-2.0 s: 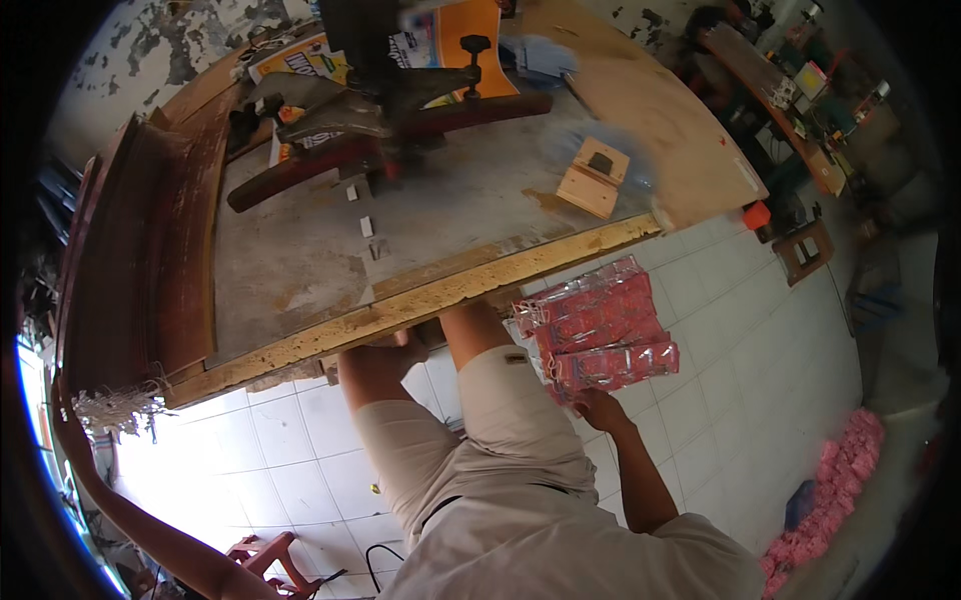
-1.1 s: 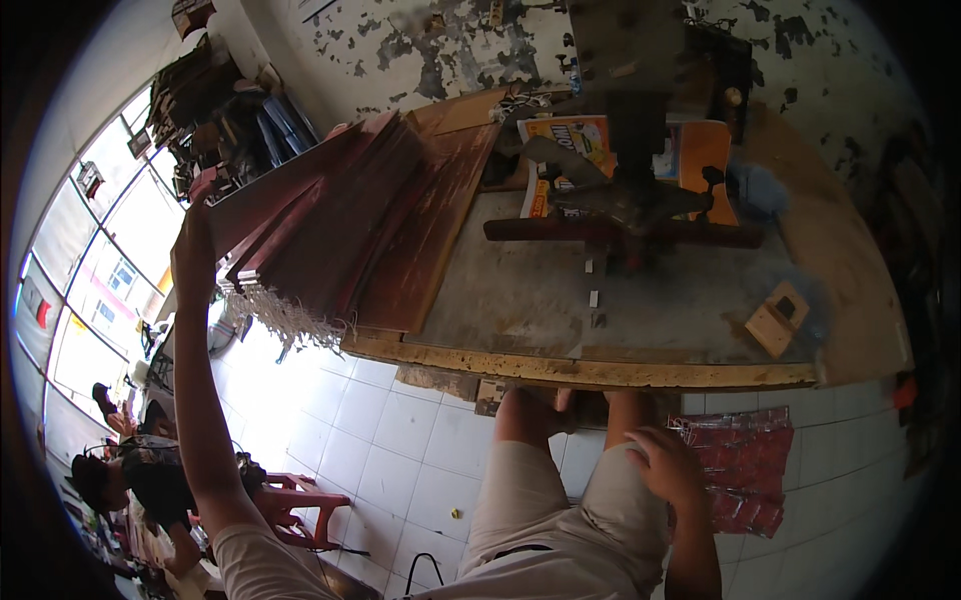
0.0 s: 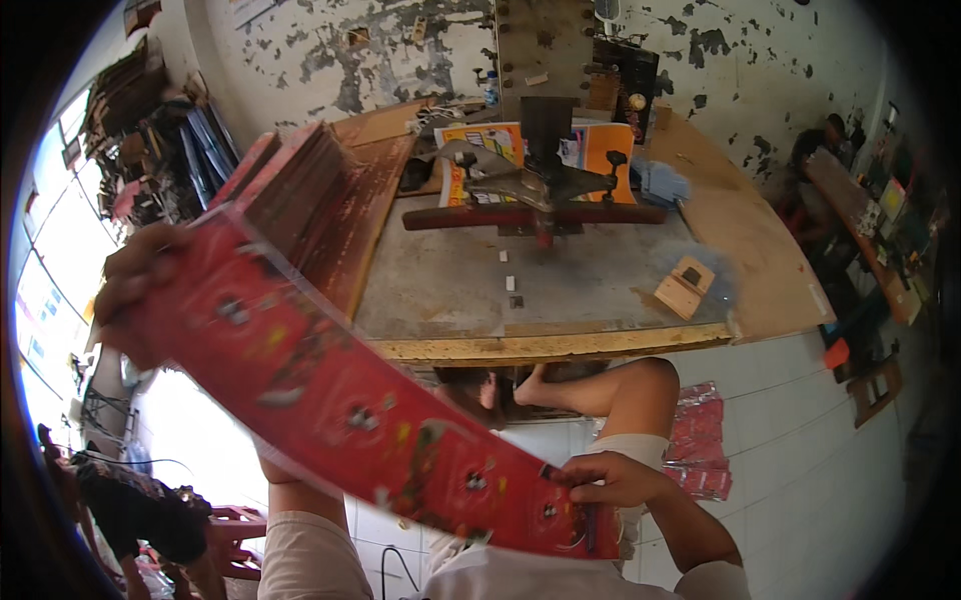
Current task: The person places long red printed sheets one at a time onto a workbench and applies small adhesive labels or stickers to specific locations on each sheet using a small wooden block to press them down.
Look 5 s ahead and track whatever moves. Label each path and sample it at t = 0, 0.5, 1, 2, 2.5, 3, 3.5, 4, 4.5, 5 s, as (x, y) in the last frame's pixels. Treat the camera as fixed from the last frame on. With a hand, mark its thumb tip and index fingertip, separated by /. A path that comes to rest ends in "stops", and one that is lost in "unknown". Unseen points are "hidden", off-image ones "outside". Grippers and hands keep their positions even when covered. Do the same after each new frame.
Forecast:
long red printed sheet: (368, 427) (647, 405) (568, 387) (564, 387) (566, 387) (565, 387) (563, 383) stops
small wooden block: (685, 286) (685, 286) (685, 286) (685, 286) (685, 286) (685, 286) (685, 286) (652, 288) (628, 280) (628, 280)
left hand: (121, 323)/(141, 264) (513, 324)/(514, 308) (538, 348)/(536, 312) (536, 360)/(537, 319) (537, 361)/(536, 317) (536, 360)/(536, 317) (535, 360)/(534, 319) (535, 358)/(533, 321) (532, 360)/(534, 320) (527, 361)/(529, 321)
right hand: (568, 494)/(549, 481) (695, 493)/(698, 458) (607, 470)/(619, 418) (580, 339)/(582, 308) (580, 338)/(583, 307) (579, 338)/(584, 307) (610, 324)/(618, 292) (657, 335)/(663, 305) (708, 284)/(710, 272) (703, 285)/(705, 285)

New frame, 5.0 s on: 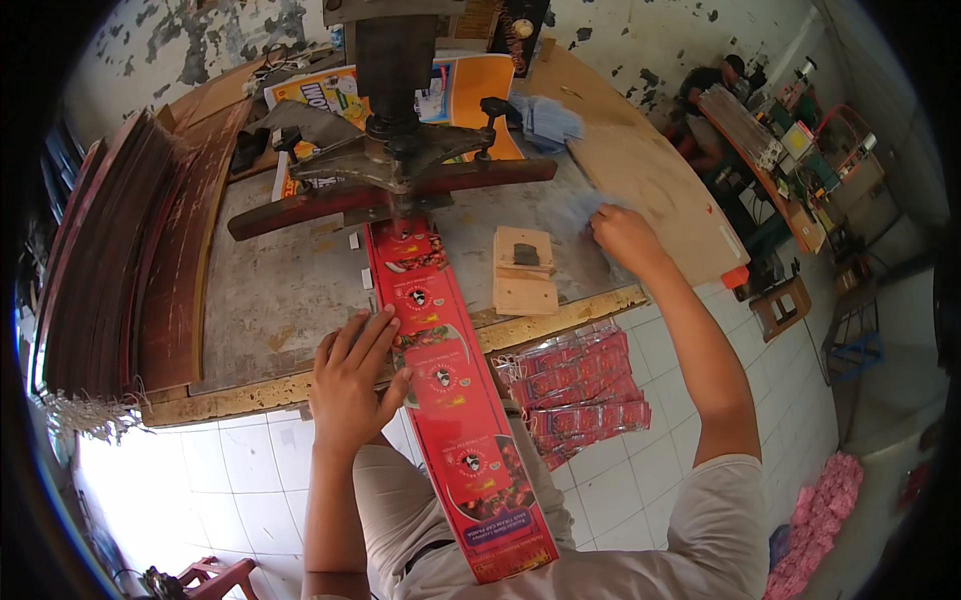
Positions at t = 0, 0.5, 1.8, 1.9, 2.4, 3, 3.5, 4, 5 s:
small clear plastic piece: (589, 214) (563, 212) (550, 174) (511, 183) (442, 335) (427, 335) (437, 339) (451, 329) (530, 253)
left hand: (402, 373)/(392, 323) (402, 371)/(394, 323) (403, 367)/(393, 323) (409, 366)/(403, 332) (466, 357)/(467, 334) (452, 363)/(459, 359) (459, 359)/(446, 354) (457, 346)/(451, 344) (254, 367)/(222, 359)
right hand: (597, 232)/(599, 231) (581, 210)/(579, 206) (574, 200)/(568, 185) (563, 219)/(556, 200) (488, 360)/(471, 342) (481, 360)/(465, 333) (481, 355)/(465, 348) (486, 331)/(474, 331) (543, 252)/(526, 244)

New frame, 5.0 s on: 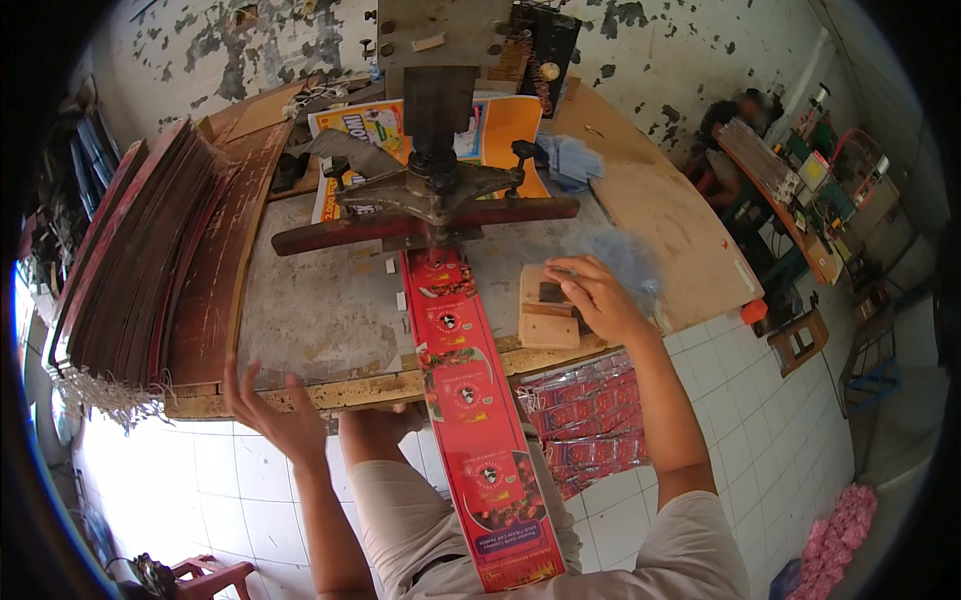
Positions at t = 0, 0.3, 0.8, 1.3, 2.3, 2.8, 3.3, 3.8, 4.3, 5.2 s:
small wooden block: (548, 306) (548, 306) (548, 306) (548, 306) (548, 306) (551, 315) (450, 316) (436, 278) (435, 275) (610, 271)
small clear plastic piece: (551, 285) (550, 286) (547, 288) (548, 288) (549, 288) (548, 291) (448, 287) hidden hidden hidden
left hand: (285, 373)/(254, 362) (369, 401)/(350, 372) (369, 406)/(355, 377) (369, 404)/(356, 376) (381, 405)/(370, 376) (429, 393)/(427, 356) (431, 393)/(427, 355) (433, 393)/(429, 357) (437, 396)/(430, 358) (424, 416)/(412, 380)
right hand: (563, 284)/(547, 277) (563, 294)/(548, 277) (544, 310)/(537, 283) (541, 312)/(539, 291) (563, 334)/(568, 302) (554, 359)/(551, 332) (473, 349)/(460, 324) (453, 311)/(446, 286) (453, 305)/(450, 281) (608, 308)/(618, 291)

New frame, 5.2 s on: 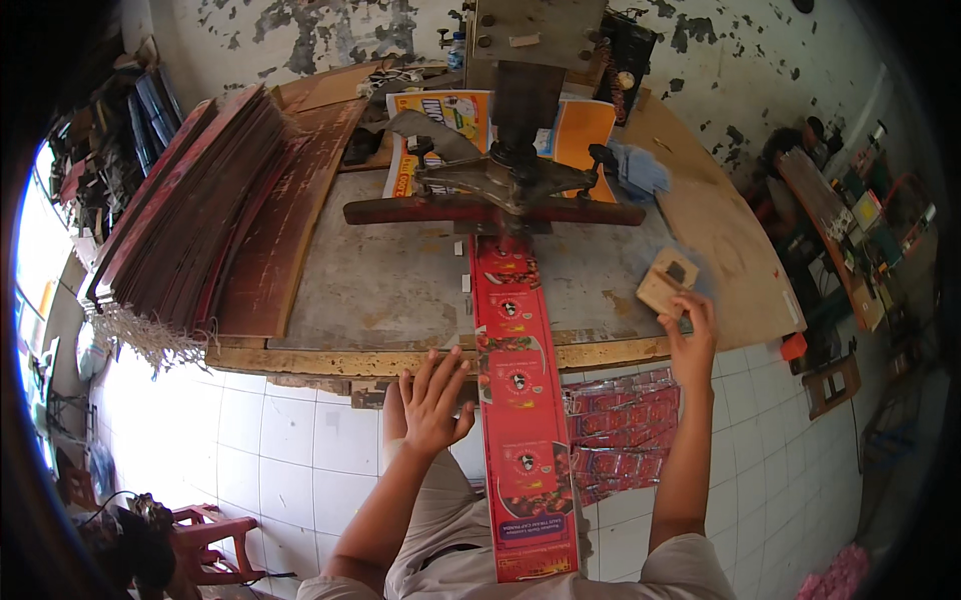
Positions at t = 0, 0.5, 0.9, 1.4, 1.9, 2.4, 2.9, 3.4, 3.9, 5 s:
long red printed sheet: (521, 400) (521, 400) (521, 400) (521, 400) (522, 394) (525, 383) (512, 330) (512, 327) stops
left hand: (467, 399)/(462, 362) (467, 400)/(463, 365) (469, 399)/(464, 366) (472, 401)/(465, 364) (487, 409)/(487, 372) (496, 387)/(493, 356) (485, 367)/(479, 323) (480, 363)/(479, 319) (481, 361)/(479, 317) (435, 370)/(425, 318)
right hand: (660, 319)/(671, 304) (609, 358)/(608, 333) (607, 364)/(608, 337) (583, 418)/(582, 386) (558, 433)/(567, 393) (558, 406)/(568, 371) (539, 347)/(544, 321) (540, 340)/(542, 313) (539, 339)/(542, 311) (637, 308)/(647, 281)

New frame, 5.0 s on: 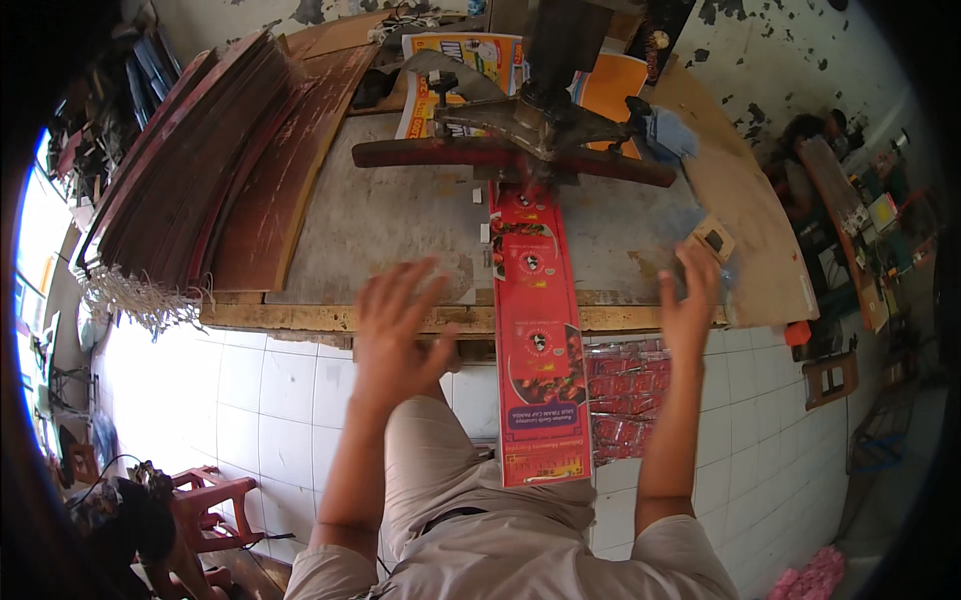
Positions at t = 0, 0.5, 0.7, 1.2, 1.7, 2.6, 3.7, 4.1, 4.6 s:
small wooden block: (709, 243) (672, 254) (631, 267) stops
small clear plastic piece: hidden (358, 302) (362, 297) (602, 273) (636, 250) stops
left hand: (447, 326)/(440, 270) (363, 343)/(357, 313) (365, 320)/(361, 304) (562, 299)/(574, 274) (450, 310)/(445, 279) (452, 319)/(442, 286) (450, 319)/(442, 287) (450, 319)/(442, 286) (498, 337)/(501, 293)
right hand: (662, 273)/(674, 246) (665, 297)/(673, 268) (628, 315)/(635, 281) (627, 283)/(626, 267) (664, 266)/(638, 240) (634, 268)/(632, 229) (635, 270)/(627, 234) (636, 271)/(628, 237) (622, 318)/(626, 289)

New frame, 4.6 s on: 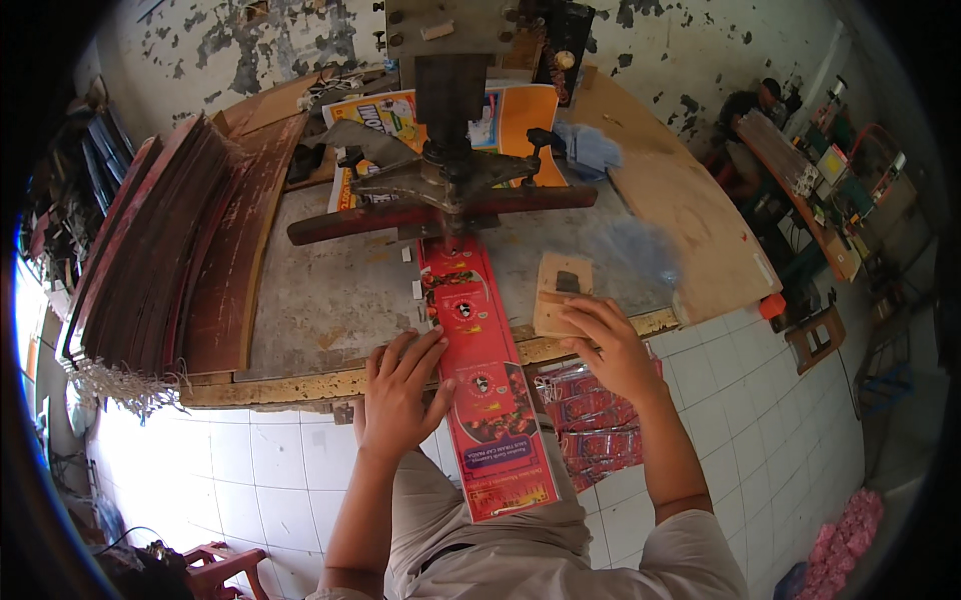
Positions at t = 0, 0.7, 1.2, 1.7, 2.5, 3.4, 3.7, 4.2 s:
small wooden block: (563, 295) (457, 279) (454, 263) (454, 265) (616, 280) stops
small clear plastic piece: (568, 277) (454, 259) hidden hidden hidden hidden hidden hidden
left hand: (447, 384)/(443, 343) (451, 379)/(443, 341) (453, 381)/(444, 344) (452, 383)/(446, 344) (442, 402)/(430, 365) (440, 404)/(431, 370) (442, 403)/(433, 368) (455, 412)/(445, 380)
right hand: (566, 344)/(563, 316) (473, 321)/(463, 294) (468, 297)/(459, 270) (468, 297)/(468, 268) (617, 321)/(626, 300) (552, 360)/(546, 334) (551, 392)/(546, 369) (538, 440)/(543, 387)

